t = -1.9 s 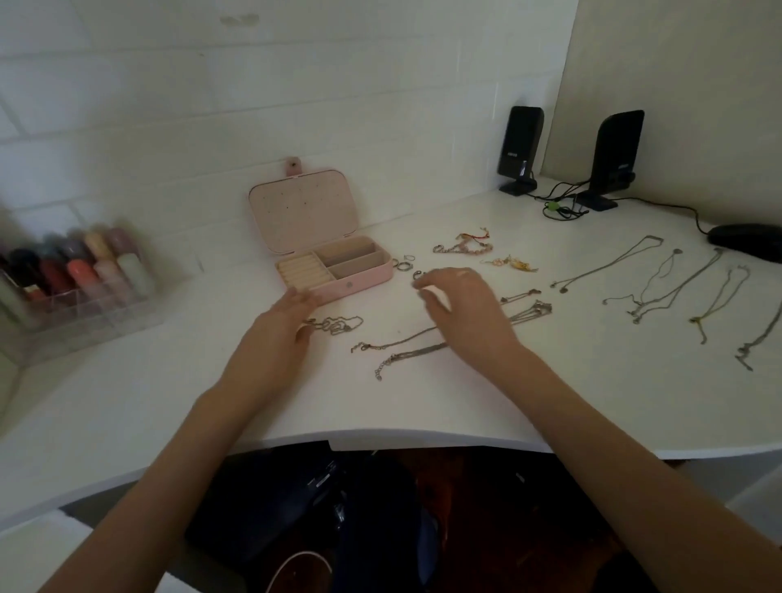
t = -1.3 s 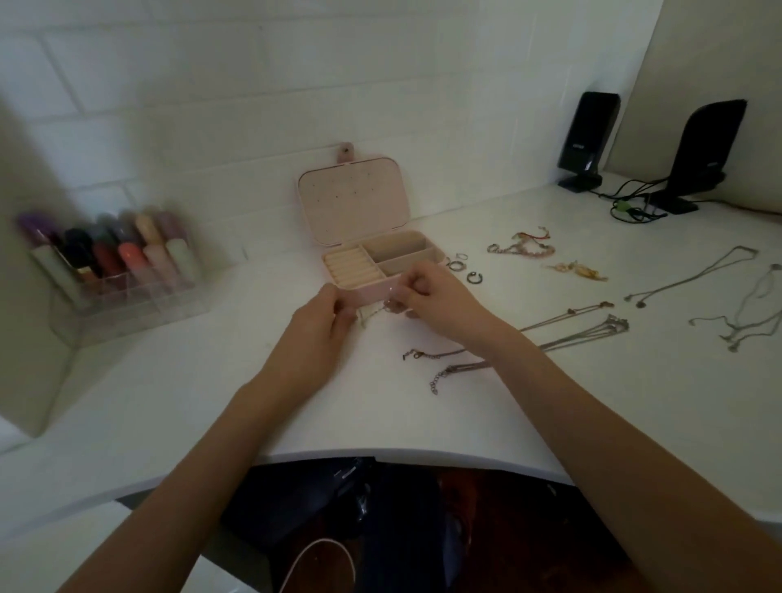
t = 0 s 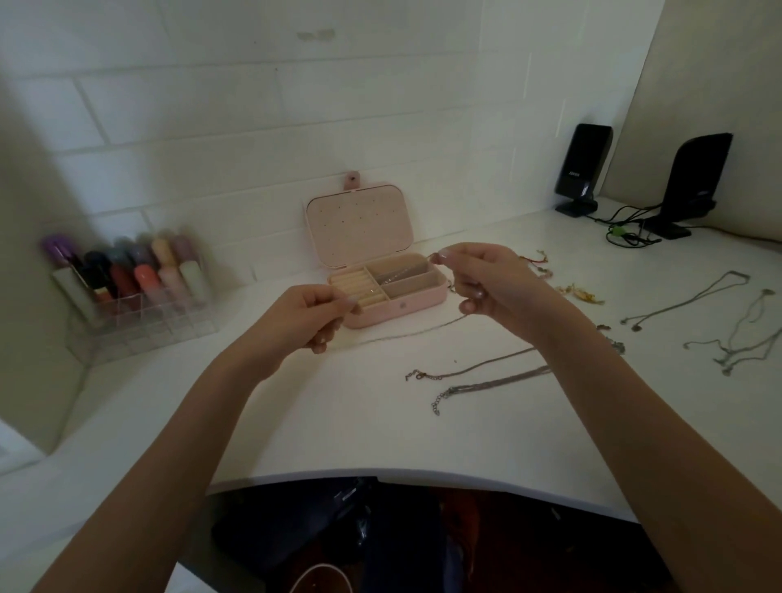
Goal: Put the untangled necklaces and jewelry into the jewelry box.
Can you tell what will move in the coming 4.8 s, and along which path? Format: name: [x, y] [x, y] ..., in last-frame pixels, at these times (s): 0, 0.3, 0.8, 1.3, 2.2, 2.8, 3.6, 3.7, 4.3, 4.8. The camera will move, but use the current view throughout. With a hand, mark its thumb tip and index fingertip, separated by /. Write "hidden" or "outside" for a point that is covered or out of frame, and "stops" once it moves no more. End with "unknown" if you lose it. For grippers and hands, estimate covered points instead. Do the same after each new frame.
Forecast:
plain silver chain necklace: [401, 306] [414, 316] [410, 325] [400, 326] [454, 282] [506, 320] [572, 388] [571, 393] [576, 402] [586, 403]
left hand: [356, 299]/[360, 316] [349, 298]/[369, 291] [393, 279]/[384, 270] [397, 258]/[396, 276] [438, 308]/[444, 330] [437, 345]/[458, 361] [495, 408]/[490, 413] [495, 416]/[486, 420] [496, 421]/[486, 422] [518, 423]/[533, 426]
right hand: [438, 255]/[429, 264] [464, 262]/[460, 271] [438, 282]/[434, 278] [401, 280]/[402, 278] [506, 205]/[513, 184] [610, 280]/[610, 246] [664, 365]/[656, 335] [662, 370]/[656, 343] [657, 369]/[665, 352] [650, 371]/[657, 366]

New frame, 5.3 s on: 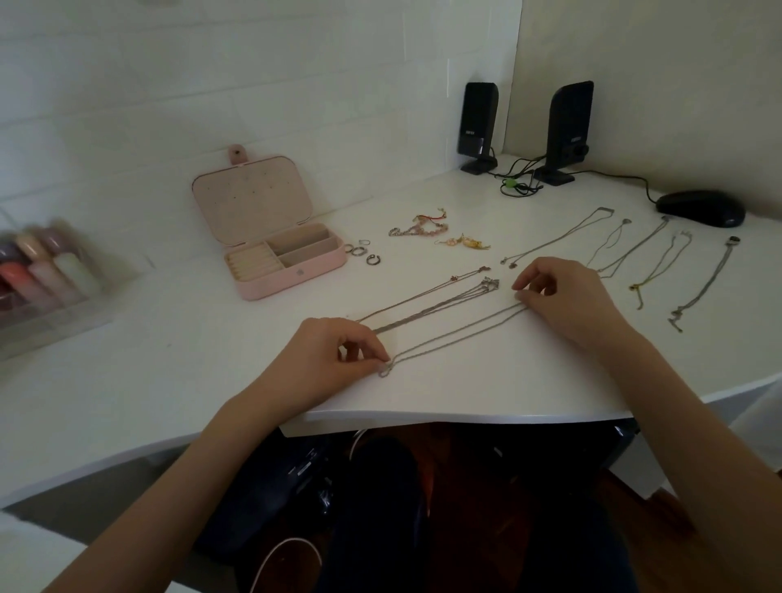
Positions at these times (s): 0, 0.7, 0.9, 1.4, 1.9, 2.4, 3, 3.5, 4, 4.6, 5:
pink jewelry box: [271, 236] [271, 236] [271, 236] [284, 238] [296, 249] stops
red and gold bracelet: [431, 216] [431, 216] [431, 216] [431, 216] [428, 207] [416, 206] [426, 221] [411, 221] stops
pink beaded bracelet: [419, 230] [419, 230] [419, 230] [419, 230] [419, 230] [410, 234] [395, 235] [414, 242] stops
yellow gold bracelet: [467, 242] [467, 242] [467, 242] [467, 242] [467, 242] [467, 242] [467, 242] [464, 241] [452, 231] [438, 228] [438, 229]
left hand: [383, 364]/[389, 363] [310, 276]/[317, 273] [326, 249]/[337, 243] [326, 276]/[351, 254] [374, 229]/[381, 224] [403, 241]/[405, 247] [416, 246]/[405, 243] [415, 244]/[398, 246] [414, 219]/[423, 211] [426, 227]/[415, 209] [421, 227]/[409, 218]
right hand: [518, 293]/[515, 290] [404, 265]/[389, 262] [365, 244]/[357, 222] [374, 237]/[366, 216] [428, 189]/[428, 189] [418, 180]/[420, 181] [445, 227]/[417, 227] [462, 250]/[468, 244] [446, 211]/[442, 212] [410, 209]/[410, 207] [421, 217]/[418, 209]

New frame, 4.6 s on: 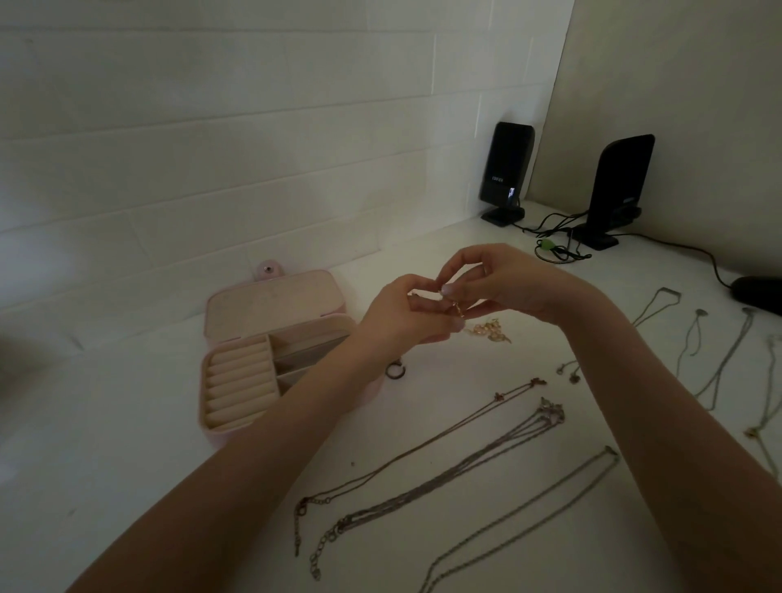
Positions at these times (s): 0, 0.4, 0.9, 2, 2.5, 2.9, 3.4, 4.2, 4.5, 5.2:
thin copper necklace: [419, 446] [419, 446] [419, 446] [417, 421] [358, 260] [324, 231] [320, 247] [323, 306] [302, 349] [322, 385]
left hand: [463, 322]/[445, 290] [453, 316]/[436, 302] [471, 329]/[475, 326] [447, 341]/[460, 360] [359, 249]/[370, 259] [333, 210]/[336, 248] [322, 244]/[332, 255] [307, 362]/[317, 359] [299, 377]/[298, 334] [310, 387]/[317, 385]
right hand: [441, 294]/[438, 286] [453, 302]/[448, 289] [495, 328]/[496, 323] [511, 286]/[506, 290] [422, 220]/[422, 217] [401, 188]/[400, 181] [378, 223]/[372, 244] [348, 229]/[333, 235] [310, 305]/[301, 309] [344, 369]/[321, 371]

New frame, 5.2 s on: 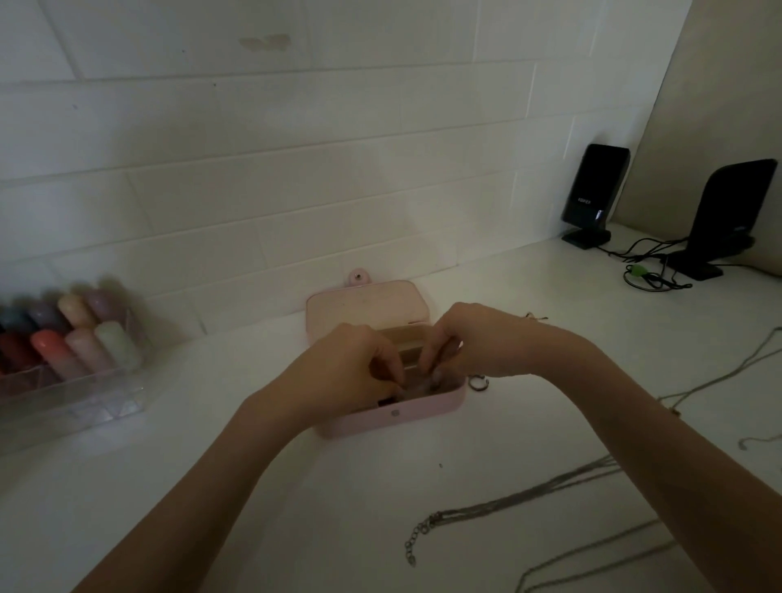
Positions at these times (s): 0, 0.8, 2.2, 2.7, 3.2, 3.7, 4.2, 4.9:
plain silver chain necklace: [599, 556] [599, 556] [599, 556] [599, 556] [599, 556] [599, 556] [611, 553] [594, 480]
multi-strand silver necklace: [528, 495] [518, 488] [438, 348] [411, 360] [421, 383] hidden hidden hidden
left hand: [401, 388]/[408, 387] [502, 423]/[516, 411] [396, 371]/[408, 385] [419, 347]/[412, 335] [403, 384]/[416, 391] [543, 505]/[535, 480] [587, 587]/[562, 535] [526, 481]/[541, 463]
right hand: [433, 375]/[412, 375] [625, 446]/[640, 437] [437, 290]/[421, 290] [433, 315]/[449, 301] [429, 381]/[434, 372] [631, 467]/[627, 442] [689, 484]/[706, 488] [643, 444]/[663, 453]

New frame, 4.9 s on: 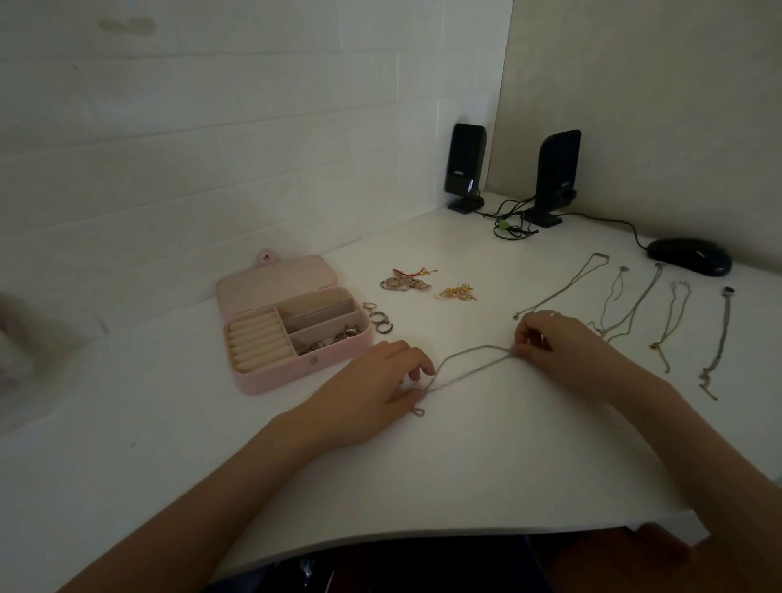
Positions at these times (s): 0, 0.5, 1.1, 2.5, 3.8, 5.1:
plain silver chain necklace: [464, 366] [433, 363] [388, 327] [330, 295] hidden hidden
left hand: [425, 386]/[435, 372] [367, 365]/[373, 368] [401, 323]/[410, 320] [314, 317]/[332, 320] [356, 341]/[362, 308] [589, 299]/[558, 274]
right hand: [506, 345]/[518, 347] [493, 339]/[496, 339] [404, 274]/[406, 278] [342, 248]/[332, 240] [371, 344]/[369, 340] [602, 262]/[595, 258]

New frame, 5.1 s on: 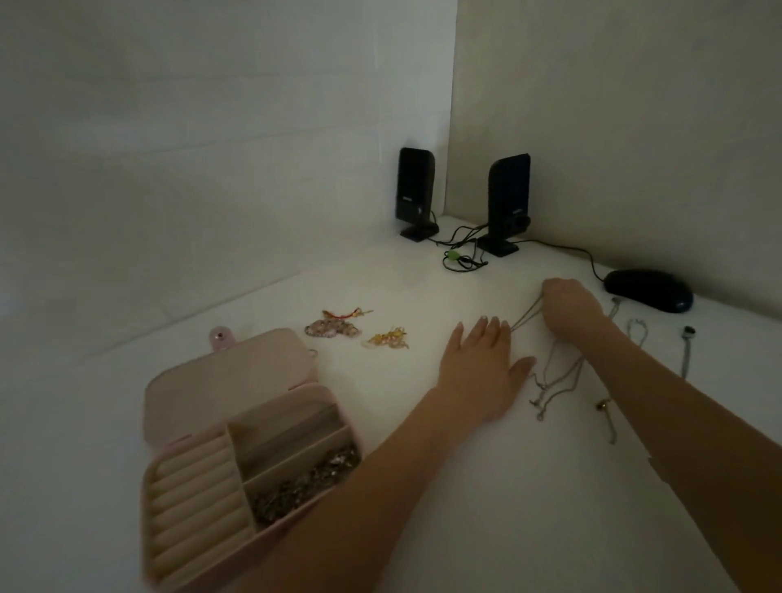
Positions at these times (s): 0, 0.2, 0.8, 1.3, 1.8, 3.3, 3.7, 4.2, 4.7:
thin pendant necklace: [527, 315] [525, 315] [485, 319] [416, 329] [370, 367] [317, 464] hidden hidden hidden
left hand: [530, 348]/[502, 315] [521, 349]/[498, 316] [493, 317]/[464, 276] [388, 348]/[399, 383] [283, 424]/[298, 444] [291, 480]/[305, 466] [310, 456]/[329, 452] [536, 368]/[529, 345] [524, 370]/[524, 358]
right hand: [554, 298]/[549, 292] [561, 297]/[555, 295] [477, 285]/[463, 274] [482, 270]/[453, 258] [454, 290]/[431, 292] [340, 436]/[329, 434] [362, 397]/[365, 390] [580, 295]/[576, 284] [560, 304]/[570, 305]

